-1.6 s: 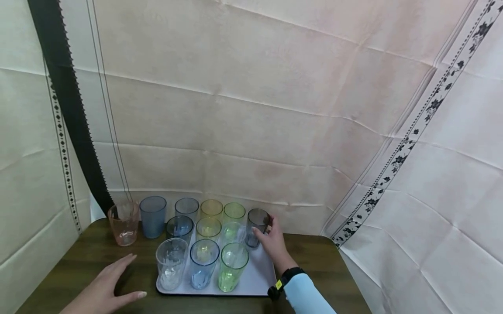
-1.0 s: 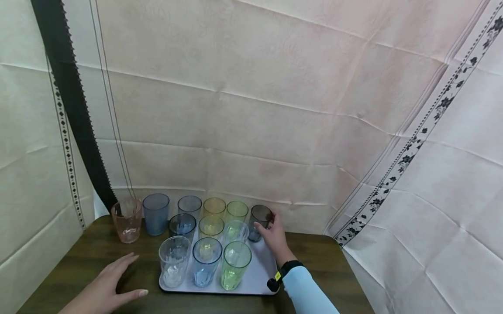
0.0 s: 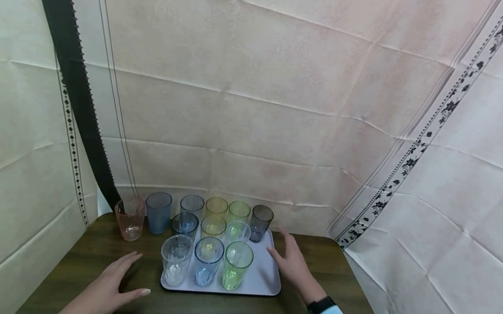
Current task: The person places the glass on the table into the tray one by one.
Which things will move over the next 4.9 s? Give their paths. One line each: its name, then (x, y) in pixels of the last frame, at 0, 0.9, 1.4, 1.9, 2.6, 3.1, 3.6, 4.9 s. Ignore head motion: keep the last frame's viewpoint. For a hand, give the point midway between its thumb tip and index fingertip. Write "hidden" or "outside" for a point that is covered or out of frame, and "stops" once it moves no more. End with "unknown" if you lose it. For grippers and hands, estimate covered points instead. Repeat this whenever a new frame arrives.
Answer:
pink transparent glass: (130, 219) (130, 219) (132, 220) (129, 228) (135, 270) (201, 294) (222, 304) (268, 292)
left hand: (144, 270) (121, 226) (125, 209) (122, 215) (133, 260) (194, 291) (216, 301) (132, 274)
right hand: (273, 238) (273, 281) (273, 283) (274, 283) (267, 284) (242, 294) (226, 301) (271, 286)

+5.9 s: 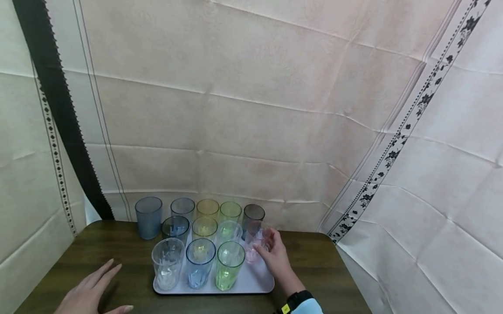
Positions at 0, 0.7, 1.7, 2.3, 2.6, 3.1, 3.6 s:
left hand: (126, 284) (126, 284) (129, 287) (130, 228) (140, 209) (145, 205) (135, 209)
right hand: (259, 236) (255, 235) (267, 288) (264, 296) (268, 296) (273, 298) (274, 297)

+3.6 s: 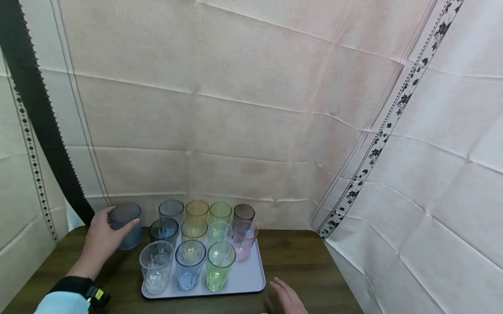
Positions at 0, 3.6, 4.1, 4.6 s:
frosted blue glass: (127, 226) (248, 262) stops
left hand: (121, 213) (153, 308) unknown
right hand: (265, 295) (249, 255) stops

